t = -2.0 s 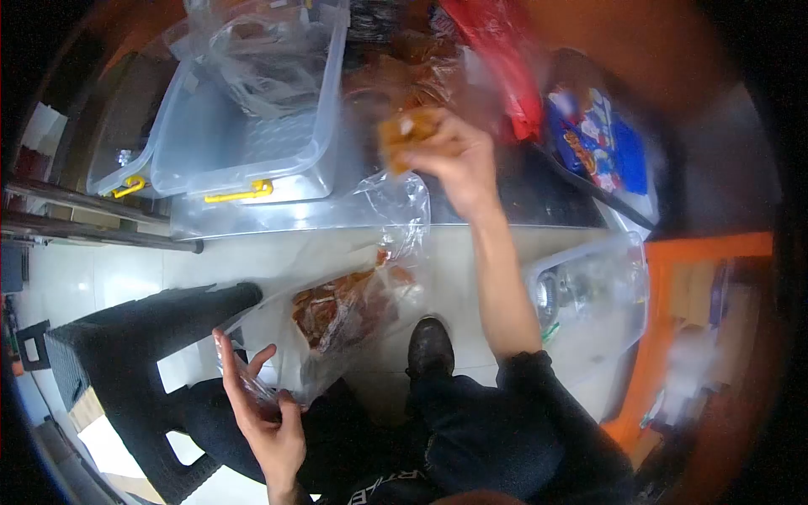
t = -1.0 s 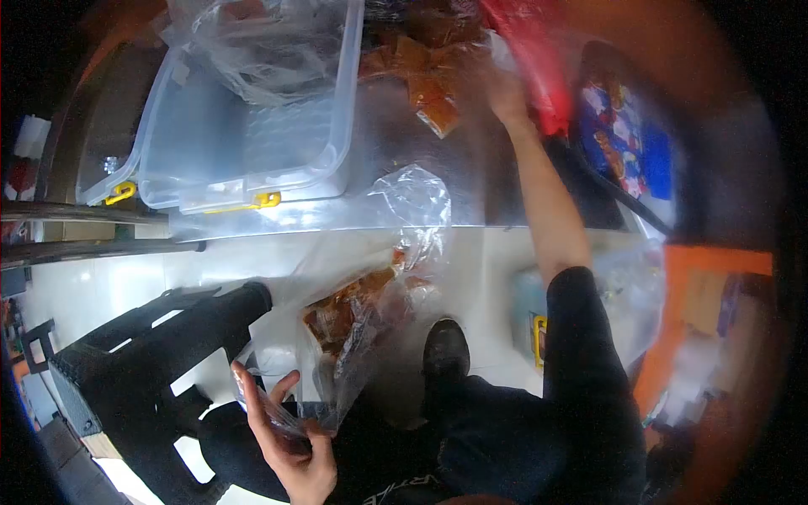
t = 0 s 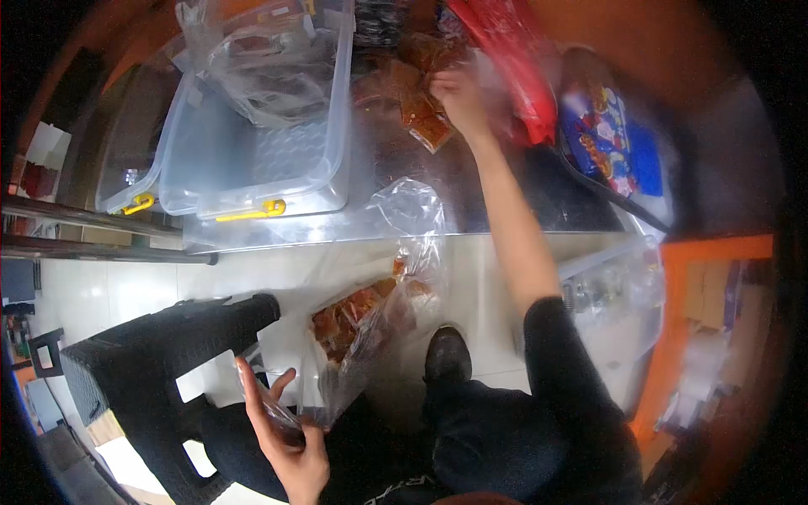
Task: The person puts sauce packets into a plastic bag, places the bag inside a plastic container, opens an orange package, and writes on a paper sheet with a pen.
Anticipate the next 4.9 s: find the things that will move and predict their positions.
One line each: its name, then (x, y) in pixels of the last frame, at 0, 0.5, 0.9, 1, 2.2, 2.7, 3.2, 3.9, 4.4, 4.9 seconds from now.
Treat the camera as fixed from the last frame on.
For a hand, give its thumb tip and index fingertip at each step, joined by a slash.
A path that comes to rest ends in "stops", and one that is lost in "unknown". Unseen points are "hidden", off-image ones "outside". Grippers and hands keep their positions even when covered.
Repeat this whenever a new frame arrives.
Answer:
clear plastic bag: (357, 316) (347, 305) (359, 308) (353, 309) (347, 306) (342, 304) (345, 305) (343, 298) (332, 294) (337, 307)
orange sauce packets: (436, 78) (482, 87) (335, 270) hidden hidden hidden hidden hidden hidden hidden
orange sauce packets: hidden hidden hidden hidden hidden hidden hidden (409, 101) (401, 84) (316, 268)
left hand: (316, 429)/(245, 366) (315, 408)/(244, 359) (317, 415)/(247, 356) (309, 415)/(239, 358) (315, 398)/(245, 349) (308, 412)/(243, 356) (313, 410)/(245, 353) (305, 393)/(243, 349) (305, 399)/(242, 354) (309, 384)/(242, 346)
right hand: (431, 88)/(437, 71) (486, 82)/(481, 75) (357, 273)/(327, 256) (347, 270)/(323, 255) (333, 256)/(322, 252) (421, 134)/(423, 109) (441, 127)/(429, 121) (406, 114)/(422, 101) (402, 90)/(404, 83) (341, 281)/(339, 270)

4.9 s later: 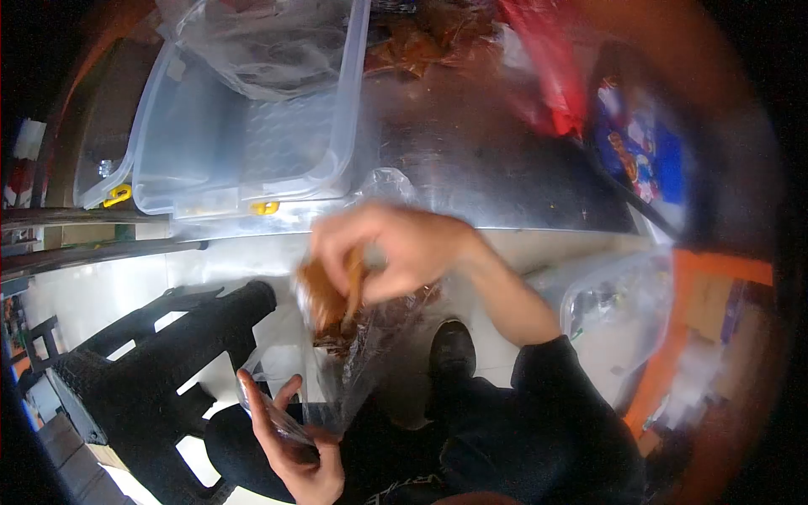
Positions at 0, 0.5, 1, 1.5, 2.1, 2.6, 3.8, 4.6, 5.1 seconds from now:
clear plastic bag: (353, 331) (360, 309) (359, 301) (374, 303) (379, 325) (370, 297) (377, 301) (369, 303) (365, 304)
orange sauce packets: hidden (383, 52) (410, 48) (410, 77) (359, 315) hidden hidden hidden hidden
orange sauce packets: hidden hidden hidden hidden (498, 81) (466, 68) (471, 91) hidden hidden
left hand: (325, 421)/(244, 380) (325, 441)/(247, 385) (317, 435)/(242, 383) (343, 436)/(254, 383) (332, 418)/(237, 377) (323, 434)/(235, 381) (339, 417)/(242, 381) (328, 415)/(239, 379) (315, 437)/(238, 383)
right hand: (359, 303)/(356, 291) (383, 65)/(380, 51) (421, 47)/(427, 48) (433, 79)/(423, 76) (365, 305)/(343, 305) (463, 51)/(481, 40) (468, 97)/(478, 75) (367, 241)/(348, 223) (398, 88)/(424, 67)

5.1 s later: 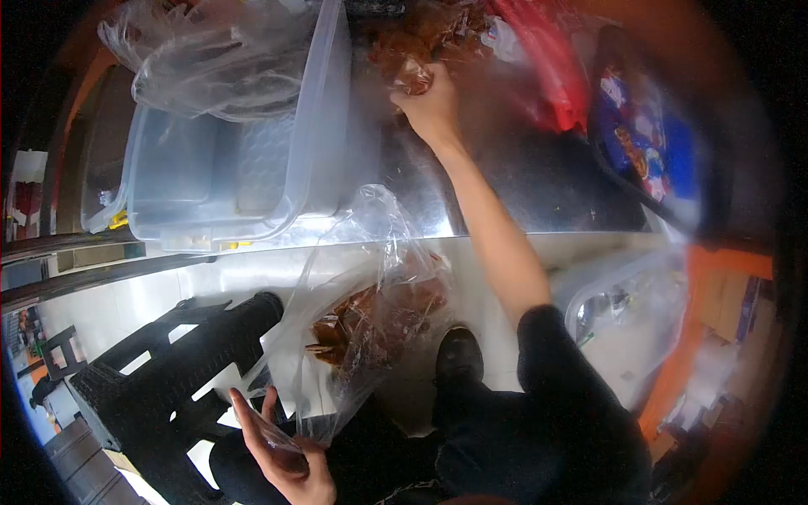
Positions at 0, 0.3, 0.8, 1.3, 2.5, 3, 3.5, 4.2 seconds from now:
clear plastic bag: (356, 322) (348, 351) (350, 320) (343, 318) (345, 320) (337, 357) (348, 321) (350, 319)
orange sauce packets: (412, 76) (327, 340) hidden hidden hidden hidden hidden hidden
orange sauce packets: hidden (404, 49) (389, 45) (397, 88) hidden hidden hidden hidden
orange sauce packets: hidden hidden hidden hidden (391, 62) (322, 358) hidden hidden
right hand: (386, 95)/(413, 70) (344, 367)/(309, 342) (378, 46)/(391, 29) (438, 66)/(419, 48) (385, 71)/(397, 58) (342, 372)/(323, 346) (384, 73)/(395, 56) (446, 76)/(445, 68)

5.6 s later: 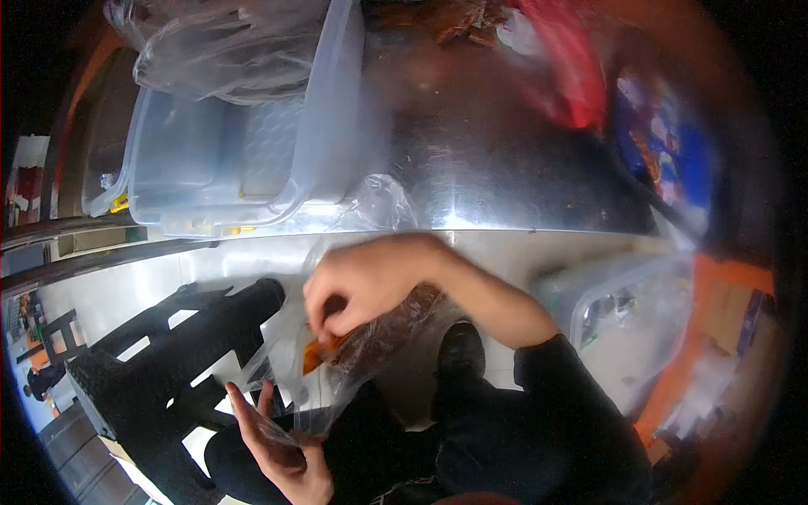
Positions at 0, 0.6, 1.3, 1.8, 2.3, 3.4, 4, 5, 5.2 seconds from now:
clear plastic bag: (353, 341) (349, 311) (359, 339) (359, 310) (352, 304) (348, 302) (360, 316) stops
orange sauce packets: hidden (450, 27) (334, 327) hidden hidden hidden hidden hidden hidden
orange sauce packets: hidden hidden hidden hidden hidden (387, 28) (413, 110) hidden hidden
orange sauce packets: hidden hidden hidden hidden hidden hidden (470, 12) (461, 26) (453, 23)
left hand: (315, 445)/(235, 389) (298, 444)/(227, 389) (309, 448)/(231, 394) (296, 443)/(222, 389) (293, 435)/(218, 383) (288, 432)/(215, 381) (299, 448)/(225, 394) (291, 442)/(222, 388) (291, 440)/(220, 389)
right hand: (334, 335)/(321, 334) (431, 15)/outside (327, 314)/(310, 316) (438, 8)/outside outside (384, 9)/outside (419, 130)/(406, 113) (456, 24)/(457, 12) (464, 18)/(457, 4)

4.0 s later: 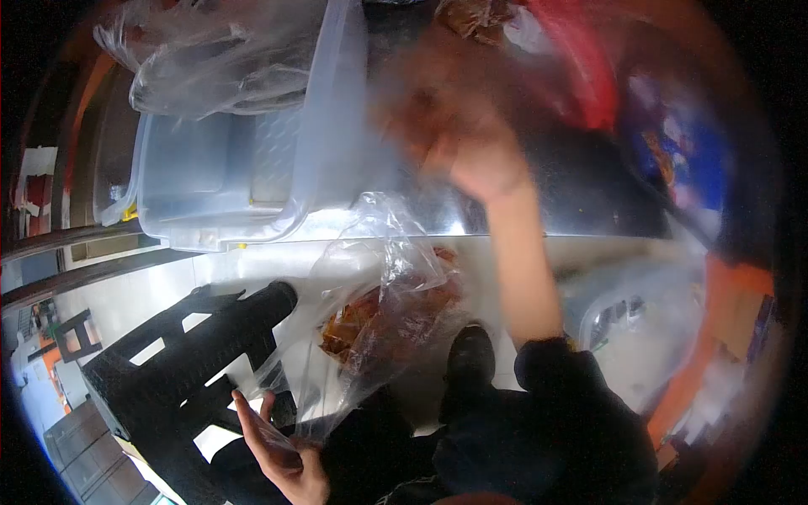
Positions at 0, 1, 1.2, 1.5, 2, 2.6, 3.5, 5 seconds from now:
clear plastic bag: (369, 323) (364, 318) (368, 319) (375, 342) (363, 324) (336, 332) (356, 317) (362, 333)
orange sauce packets: (470, 18) (468, 25) (457, 25) (342, 364) hidden hidden hidden hidden
orange sauce packets: hidden hidden hidden (487, 18) (448, 8) (452, 11) (459, 17) hidden
left hand: (307, 450)/(237, 399) (299, 445)/(234, 393) (300, 443)/(231, 394) (308, 445)/(236, 398) (303, 452)/(235, 400) (293, 445)/(230, 400) (289, 436)/(225, 385) (309, 456)/(242, 405)
right hand: (421, 144)/(407, 127) (463, 23)/(464, 11) (468, 21)/(460, 5) (345, 364)/(315, 357) (433, 0)/outside (499, 15)/outside (467, 20)/(475, 5) (400, 116)/(404, 89)

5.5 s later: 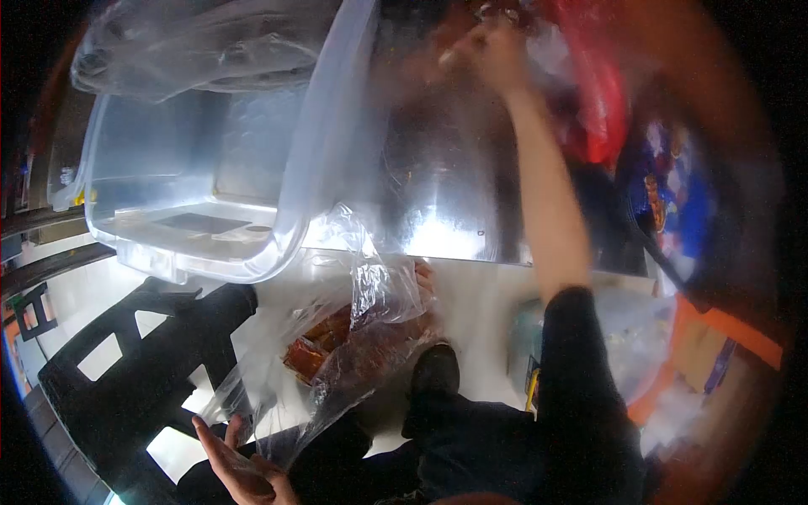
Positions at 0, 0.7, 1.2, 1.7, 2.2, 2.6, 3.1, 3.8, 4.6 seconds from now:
clear plastic bag: (335, 347) (346, 348) (346, 348) (338, 331) (335, 341) (340, 367) (307, 397) (326, 382) (327, 408)
orange sauce packets: (465, 44) (487, 63) hidden hidden hidden hidden hidden hidden hidden
orange sauce packets: hidden hidden hidden hidden (477, 26) (511, 35) (444, 256) hidden hidden
left hand: (276, 475)/(198, 425) (278, 474)/(198, 421) (273, 476)/(191, 423) (257, 446)/(178, 400) (262, 450)/(184, 415) (284, 482)/(207, 439) (273, 484)/(208, 444) (276, 487)/(198, 445) (282, 488)/(200, 455)
right hand: (452, 50)/(463, 46) (530, 66)/(523, 61) (384, 259)/(366, 254) outside (489, 4)/(482, 11) (537, 12)/(528, 8) (425, 266)/(426, 254) (486, 46)/(511, 22) (338, 384)/(330, 380)

